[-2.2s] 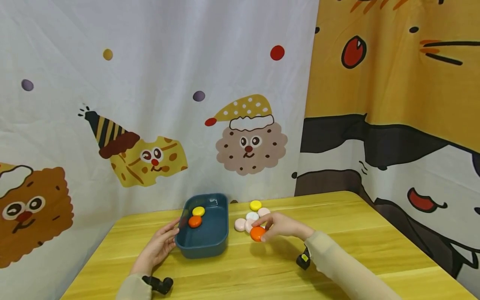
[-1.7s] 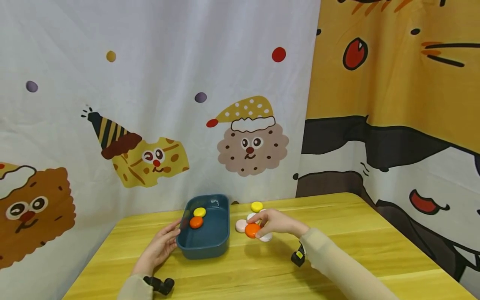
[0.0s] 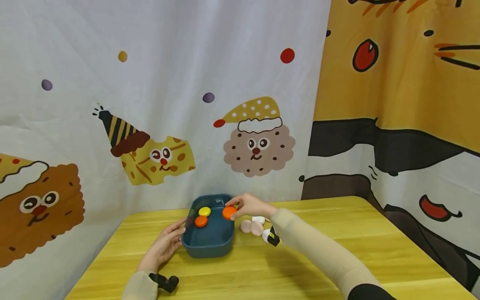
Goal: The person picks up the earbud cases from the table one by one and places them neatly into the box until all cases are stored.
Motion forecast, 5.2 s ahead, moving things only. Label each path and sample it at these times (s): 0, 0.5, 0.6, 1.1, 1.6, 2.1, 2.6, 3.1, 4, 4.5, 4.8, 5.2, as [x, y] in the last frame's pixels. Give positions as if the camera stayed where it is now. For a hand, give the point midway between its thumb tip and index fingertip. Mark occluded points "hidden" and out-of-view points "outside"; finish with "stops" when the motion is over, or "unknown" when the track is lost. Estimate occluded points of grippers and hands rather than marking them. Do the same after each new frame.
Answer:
orange earbud case: [229, 212] [225, 208] [225, 208] [222, 205] [218, 204] [214, 205] [214, 207] [214, 208] [212, 209] [216, 216] stops
right hand: [228, 214] [224, 210] [223, 210] [220, 208] [216, 205] [213, 206] [213, 207] [213, 208] [211, 209] [212, 207] [213, 201] [227, 195]

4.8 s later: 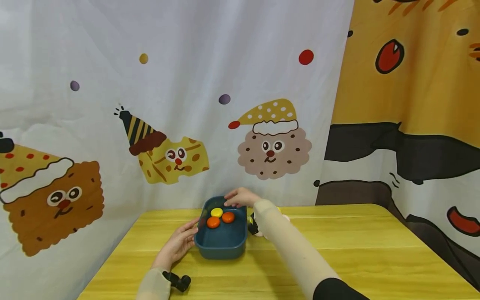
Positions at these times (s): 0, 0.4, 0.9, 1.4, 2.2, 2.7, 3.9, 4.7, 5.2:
white earbud case: [282, 242] [282, 242] [282, 242] [282, 242] [282, 242] [283, 241] [278, 229] [273, 218] [267, 218]
right hand: [225, 202] [240, 197] [263, 211] [277, 226] [281, 241] [282, 243] [278, 231] [272, 220] [266, 219]

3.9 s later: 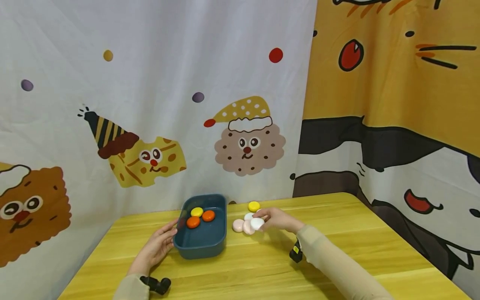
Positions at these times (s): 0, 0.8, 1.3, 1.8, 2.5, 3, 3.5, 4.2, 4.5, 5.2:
white earbud case: [257, 223] [251, 213] [246, 213] [238, 213] [223, 211] [217, 212] [209, 215] [203, 215] [200, 215] [193, 217]
right hand: [258, 226] [251, 215] [245, 215] [237, 214] [222, 212] [215, 213] [209, 216] [201, 216] [198, 217] [191, 218]

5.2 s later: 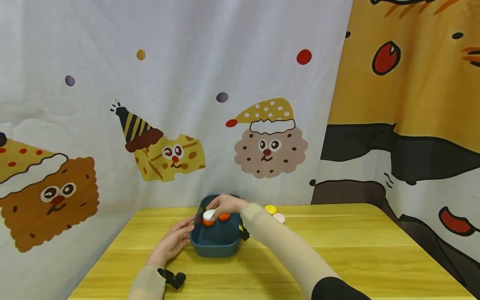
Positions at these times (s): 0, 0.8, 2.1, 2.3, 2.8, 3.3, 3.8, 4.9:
white earbud case: [210, 215] [207, 216] [206, 232] stops
right hand: [208, 216] [206, 217] [245, 194] [257, 196] [277, 206] [277, 216] [277, 219] [277, 215]

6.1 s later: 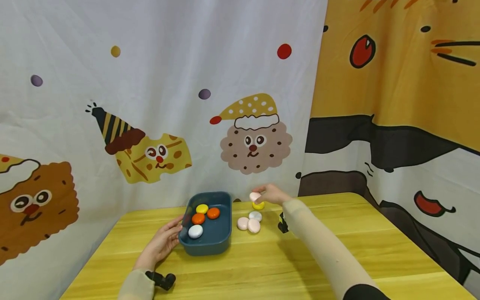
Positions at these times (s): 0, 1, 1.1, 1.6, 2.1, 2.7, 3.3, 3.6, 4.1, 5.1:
pink earbud case: [256, 197] [238, 198] [236, 198] [225, 199] [218, 202] [213, 205] [210, 212] [209, 213] [208, 224] [208, 224]
right hand: [255, 198] [237, 199] [235, 199] [224, 200] [216, 204] [211, 207] [208, 213] [207, 215] [206, 214] [241, 206]

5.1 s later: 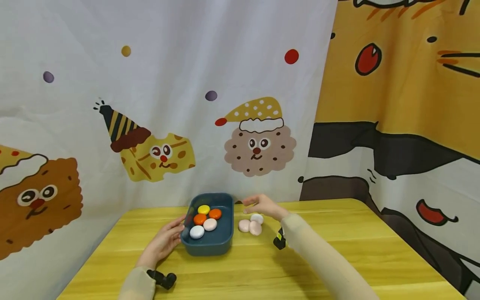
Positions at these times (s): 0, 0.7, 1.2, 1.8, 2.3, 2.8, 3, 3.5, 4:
right hand: [243, 208] [254, 227] [255, 232] [255, 235] [256, 235] [257, 232] [259, 229] [261, 223] [256, 222]

